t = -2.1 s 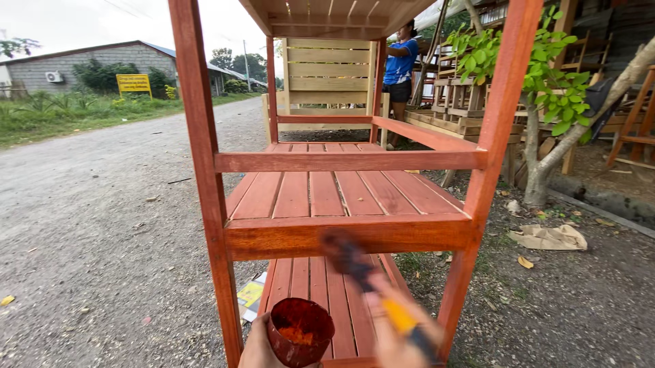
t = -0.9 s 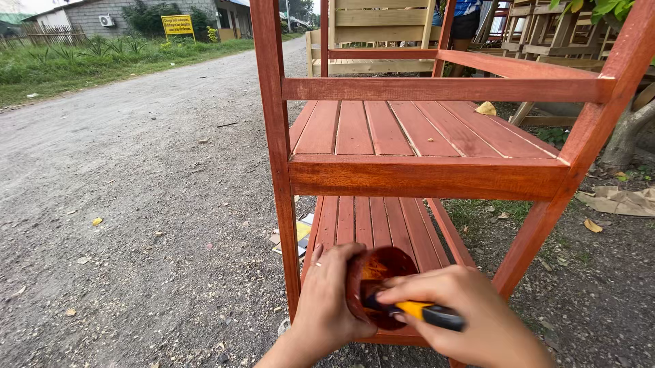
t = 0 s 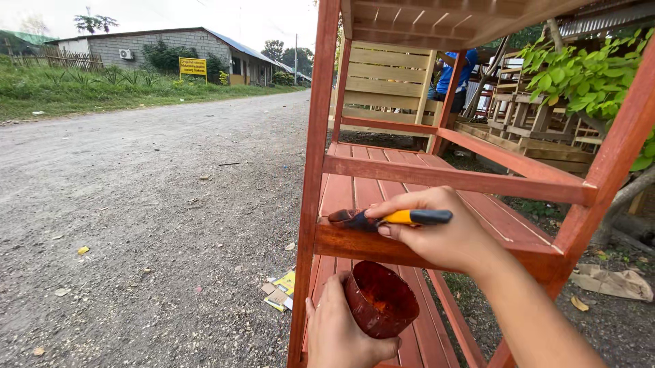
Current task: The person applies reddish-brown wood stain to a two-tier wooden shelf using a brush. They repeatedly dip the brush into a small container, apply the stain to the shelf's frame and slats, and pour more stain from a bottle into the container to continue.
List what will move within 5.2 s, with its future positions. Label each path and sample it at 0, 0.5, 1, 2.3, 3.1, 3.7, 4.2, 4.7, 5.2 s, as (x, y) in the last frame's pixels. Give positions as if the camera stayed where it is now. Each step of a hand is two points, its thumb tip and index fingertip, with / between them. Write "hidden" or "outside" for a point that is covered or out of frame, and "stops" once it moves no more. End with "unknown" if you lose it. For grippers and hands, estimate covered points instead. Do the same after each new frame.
paintbrush with yellow and black handle: (389, 218) (408, 226) (380, 220) (363, 226) (349, 248) (419, 246) (429, 236) (430, 238) (425, 235)
small red-stained plastic cup: (380, 300) (363, 315) (352, 316) (322, 328) (316, 323) (339, 329) (341, 328) (342, 324) (364, 333)
left hand: (391, 345)/(348, 274) (371, 350)/(330, 285) (362, 357)/(322, 294) (346, 353)/(301, 300) (336, 359)/(298, 298) outside/(312, 302) (354, 367)/(316, 302) (354, 366)/(315, 300) outside/(336, 307)
right hand: (388, 235)/(372, 217) (391, 241)/(384, 226) (372, 209)/(373, 219) (354, 220)/(353, 222) (338, 221)/(335, 230) (406, 254)/(406, 234) (457, 243)/(449, 227) (459, 253)/(450, 236) (454, 229)/(444, 228)

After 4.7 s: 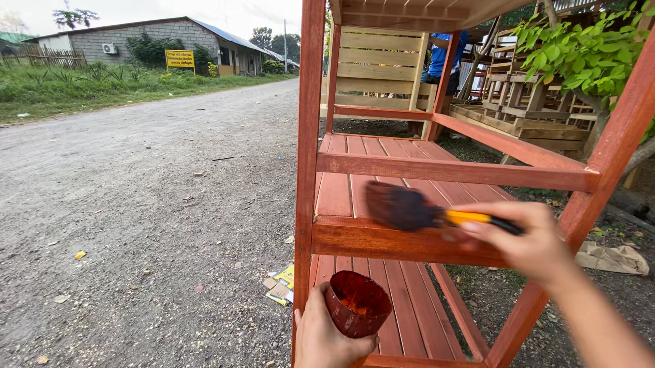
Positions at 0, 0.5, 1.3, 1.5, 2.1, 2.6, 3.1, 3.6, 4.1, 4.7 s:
paintbrush with yellow and black handle: (440, 215) (434, 212) (626, 274) (615, 357) (529, 357) outside (527, 336) (555, 305) (567, 293) (615, 247)
small red-stained plastic cup: (357, 304) (379, 311) (485, 334) (477, 347) outside (497, 351) (472, 334) (456, 306) (439, 316) (433, 315)
left hand: (371, 342)/(329, 282) (393, 350)/(349, 288) outside/(458, 295) outside/(458, 298) outside/(480, 310) (490, 367)/(476, 296) (473, 366)/(454, 285) (467, 350)/(431, 265) (450, 363)/(407, 283) (447, 363)/(405, 285)
right hand: (470, 227)/(459, 211) (464, 204)/(453, 204) (635, 281)/(629, 265) (613, 364)/(602, 332) outside/(522, 348) outside/(518, 348) (523, 335)/(522, 319) (593, 293)/(559, 288) (571, 291)/(562, 273) (582, 246)/(581, 227)

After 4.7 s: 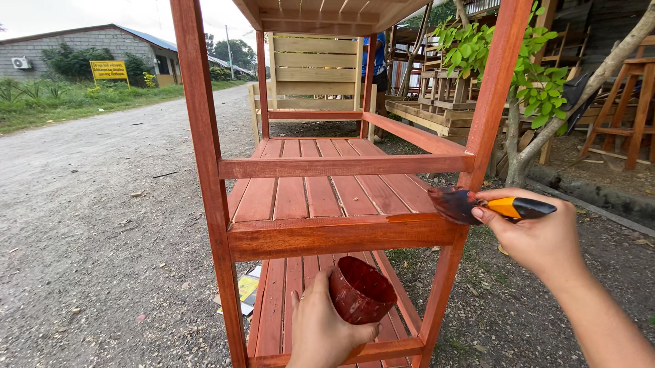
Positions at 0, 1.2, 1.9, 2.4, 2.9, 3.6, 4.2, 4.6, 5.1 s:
paintbrush with yellow and black handle: (489, 206) (335, 248) (458, 231) (459, 215) (452, 219) (460, 210) (465, 205) (461, 210) (509, 203)
small red-stained plastic cup: (361, 290) (345, 296) (378, 297) (377, 295) (389, 285) (378, 263) (352, 232) stops
left hand: (374, 331)/(336, 268) (372, 319)/(331, 277) (390, 330)/(351, 276) (391, 324)/(349, 270) (406, 312)/(356, 257) (402, 291)/(349, 234) (384, 260)/(315, 210) (388, 259)/(323, 215) (384, 262)/(323, 215)
right hand: (467, 209)/(466, 194) (327, 251)/(332, 237) (468, 227)/(450, 222) (456, 229)/(446, 208) (465, 254)/(447, 219) (470, 221)/(454, 206) (476, 220)/(458, 212) (468, 219)/(457, 204) (496, 215)/(493, 201)

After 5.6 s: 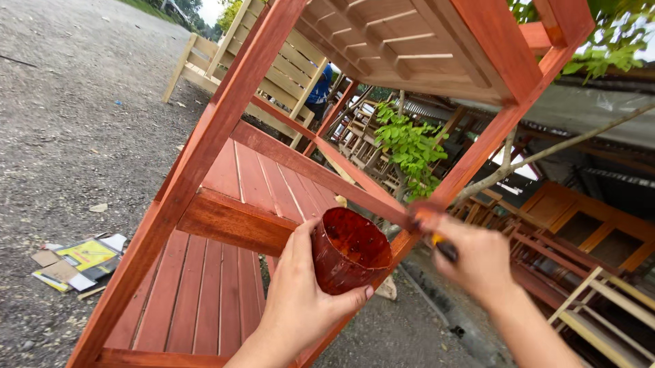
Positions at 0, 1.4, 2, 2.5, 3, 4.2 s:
paintbrush with yellow and black handle: (433, 231) (427, 245) (424, 257) (509, 153) (575, 117) (387, 283)
small red-stained plastic cup: (349, 251) (264, 338) (358, 235) (502, 140) (546, 97) (380, 257)
left hand: (369, 293)/(317, 220) (252, 333)/(221, 302) (364, 278)/(314, 182) (498, 178)/(469, 81) (543, 125)/(524, 57) (392, 303)/(341, 210)
right hand: (437, 241)/(423, 220) (441, 258)/(421, 237) (431, 270)/(425, 263) (511, 155)/(488, 140) (572, 121)/(545, 92) (387, 305)/(382, 285)

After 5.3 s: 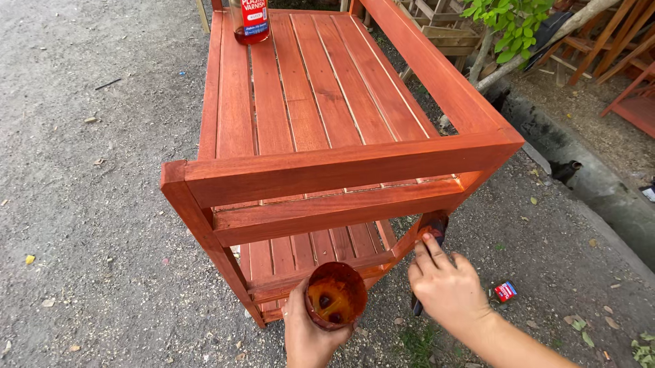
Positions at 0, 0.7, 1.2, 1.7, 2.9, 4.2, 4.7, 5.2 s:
paintbrush with yellow and black handle: (428, 258) (433, 254) (391, 262) (384, 268) (328, 295) (387, 262) (395, 271) (351, 291)
small red-stained plastic cup: (335, 295) (322, 302) (291, 333) (270, 344) (309, 317) (328, 238) (340, 266) (294, 319)
left hand: (352, 324)/(309, 275) (336, 332)/(295, 280) (309, 361)/(264, 311) outside/(242, 328) (304, 322)/(285, 283) (313, 232)/(313, 213) (334, 272)/(340, 252) (310, 341)/(268, 311)
right hand: (420, 278)/(416, 263) (433, 272)/(428, 265) (382, 263)/(385, 254) (376, 267)/(380, 256) (316, 313)/(323, 288) (360, 244)/(368, 248) (364, 264)/(378, 275) (355, 284)/(356, 279)

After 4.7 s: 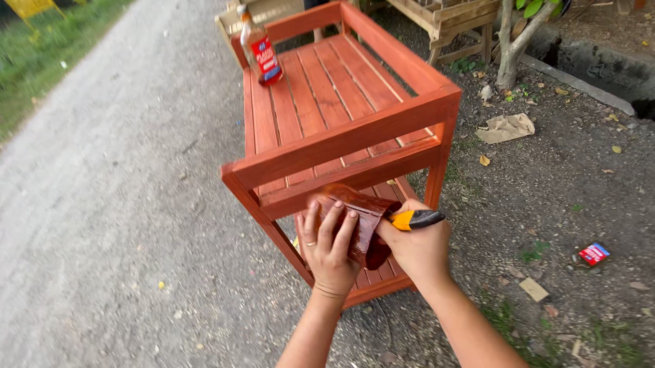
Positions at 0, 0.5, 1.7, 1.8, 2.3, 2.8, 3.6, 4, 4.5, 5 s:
paintbrush with yellow and black handle: (403, 220) (397, 262) (442, 239) (447, 232) (440, 242) (450, 236) (443, 237) (476, 203) (443, 237) (417, 258)
small red-stained plastic cup: (358, 223) (350, 291) (337, 322) (341, 321) (341, 300) (346, 299) (364, 285) (378, 268) (362, 282) (346, 292)
left hand: (357, 230)/(353, 211) (368, 307)/(328, 286) (354, 338)/(312, 315) (358, 340)/(315, 314) (358, 315)/(318, 293) (364, 318)/(321, 288) (382, 304)/(337, 276) (397, 285)/(352, 259) (379, 301)/(336, 272) (364, 312)/(321, 284)
right hand: (377, 219)/(391, 225) (399, 255)/(401, 252) (436, 233)/(441, 233) (443, 230)/(446, 228) (438, 255)/(435, 246) (453, 243)/(444, 235) (443, 247)/(438, 242) (470, 203)/(465, 201) (447, 248)/(440, 238) (411, 261)/(416, 251)

